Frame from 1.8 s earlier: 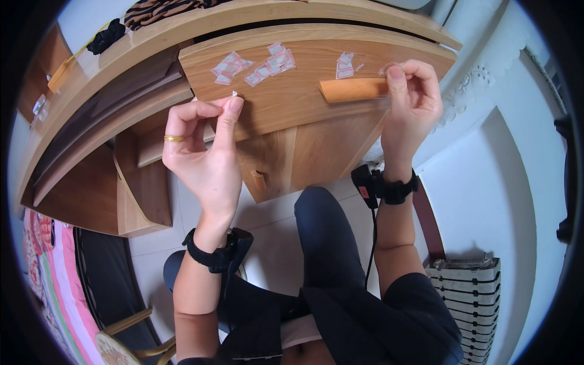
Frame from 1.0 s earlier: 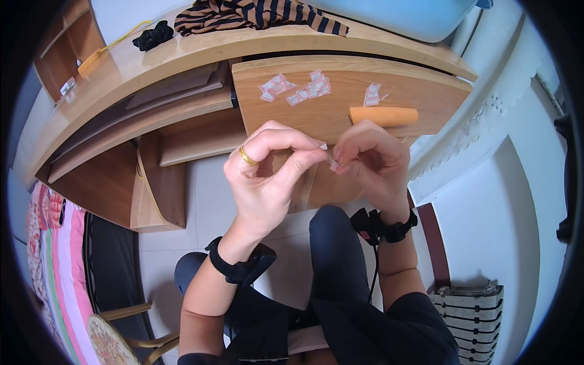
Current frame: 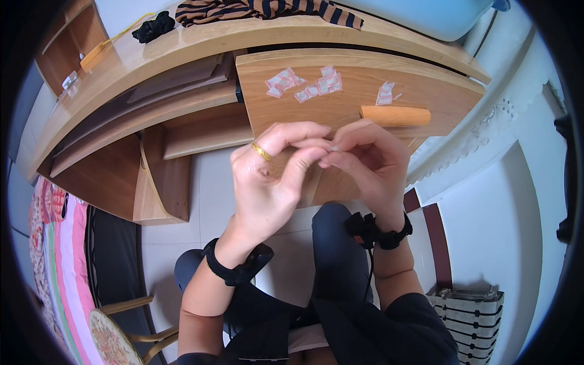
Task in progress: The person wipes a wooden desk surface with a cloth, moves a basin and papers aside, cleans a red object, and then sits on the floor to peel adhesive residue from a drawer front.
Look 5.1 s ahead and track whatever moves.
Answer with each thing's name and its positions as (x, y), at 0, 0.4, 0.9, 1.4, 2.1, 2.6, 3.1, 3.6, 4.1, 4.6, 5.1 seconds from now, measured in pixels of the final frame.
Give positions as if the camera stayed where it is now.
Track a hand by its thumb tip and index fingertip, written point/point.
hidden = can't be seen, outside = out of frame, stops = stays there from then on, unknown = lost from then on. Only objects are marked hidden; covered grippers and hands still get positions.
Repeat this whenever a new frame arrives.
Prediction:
small wad of tape scraps: (333, 148) (300, 132) (295, 115) (289, 117) (293, 113) (318, 122) (308, 126) (277, 109) (284, 110) stops
left hand: (316, 147)/(319, 133) (287, 127)/(283, 118) (282, 120)/(282, 112) (273, 117)/(272, 113) (283, 126)/(278, 118) (306, 137)/(305, 121) (292, 129)/(293, 127) (267, 117)/(265, 118) (271, 116)/(269, 117) (270, 115)/(268, 116) (270, 111)/(269, 114)
right hand: (331, 154)/(336, 144) (329, 128)/(334, 103) (324, 89)/(325, 85) (323, 97)/(324, 92) (317, 125)/(323, 121) (312, 141)/(318, 133) (348, 84)/(357, 76) (343, 69)/(348, 69) (344, 75)/(352, 71) (333, 90)/(335, 84) (341, 83)/(334, 76)

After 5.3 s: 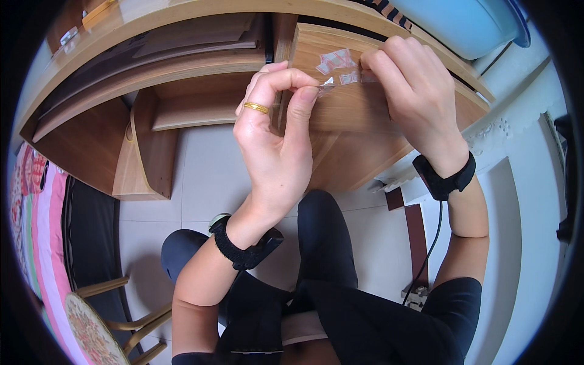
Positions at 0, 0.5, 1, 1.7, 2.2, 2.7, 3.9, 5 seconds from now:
small wad of tape scraps: (327, 84) (327, 84) (328, 84) (368, 123) (358, 129) (352, 127) (315, 99) (306, 92)
left hand: (311, 86)/(310, 89) (310, 88)/(309, 90) (312, 88)/(308, 89) (354, 132)/(352, 126) (344, 129)/(344, 130) (338, 126)/(341, 122) (302, 95)/(302, 94) (299, 95)/(298, 95)
right hand: (379, 73)/(379, 64) (381, 83)/(379, 73) (381, 85)/(381, 77) (361, 136)/(369, 130) (349, 146)/(360, 139) (345, 141)/(360, 124) (339, 119)/(348, 117) (371, 89)/(386, 80)

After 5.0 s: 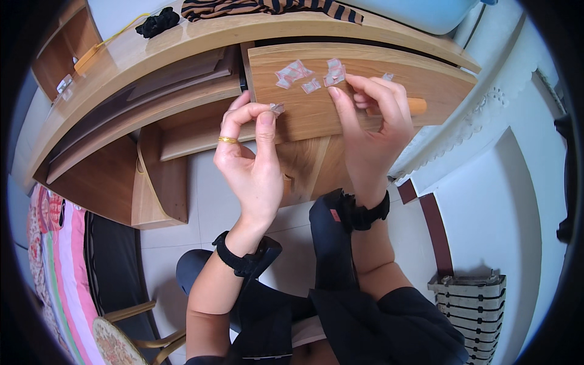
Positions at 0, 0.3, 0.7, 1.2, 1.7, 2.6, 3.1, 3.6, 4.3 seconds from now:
small wad of tape scraps: (276, 109) (283, 107) (285, 109) (289, 110) (287, 110) (298, 118) (290, 119) (285, 120) (291, 118)
left hand: (270, 112)/(270, 112) (275, 110)/(276, 111) (276, 112)/(277, 112) (278, 114)/(278, 115) (278, 113)/(278, 113) (300, 124)/(298, 126) (287, 119)/(287, 122) (280, 120)/(276, 120) (288, 118)/(283, 119)
right hand: (339, 91)/(350, 79) (339, 82)/(345, 71) (344, 82)/(345, 75) (344, 75)/(351, 73) (367, 68)/(374, 73) (308, 126)/(306, 116) (338, 114)/(340, 101) (393, 103)/(406, 87) (395, 98)/(411, 97)

